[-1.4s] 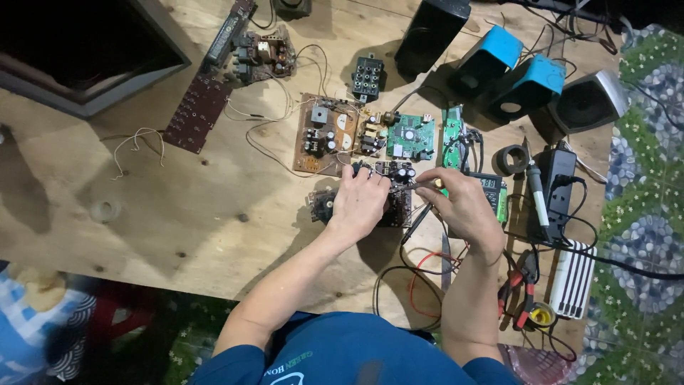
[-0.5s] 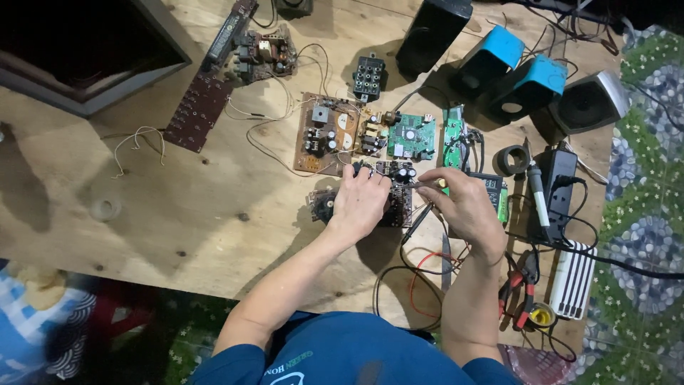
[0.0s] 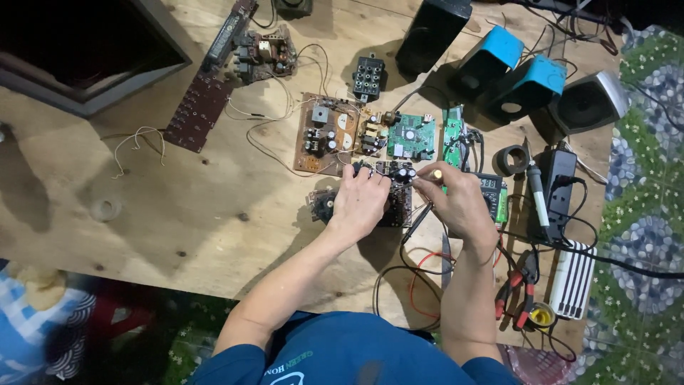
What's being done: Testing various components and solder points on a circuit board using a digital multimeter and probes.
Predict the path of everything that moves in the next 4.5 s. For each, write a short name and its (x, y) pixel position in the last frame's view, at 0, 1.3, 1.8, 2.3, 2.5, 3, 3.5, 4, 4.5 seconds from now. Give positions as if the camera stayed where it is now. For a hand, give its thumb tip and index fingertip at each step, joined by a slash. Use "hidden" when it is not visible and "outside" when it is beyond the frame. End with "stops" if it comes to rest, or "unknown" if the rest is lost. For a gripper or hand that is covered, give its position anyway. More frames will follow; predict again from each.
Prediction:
right hand: (416, 183)/(416, 172) (416, 193)/(413, 183) (417, 196)/(411, 184) (419, 197)/(415, 184) (419, 197)/(413, 185) (418, 195)/(414, 182) (420, 196)/(417, 183) (418, 193)/(414, 181) (417, 190)/(415, 177)

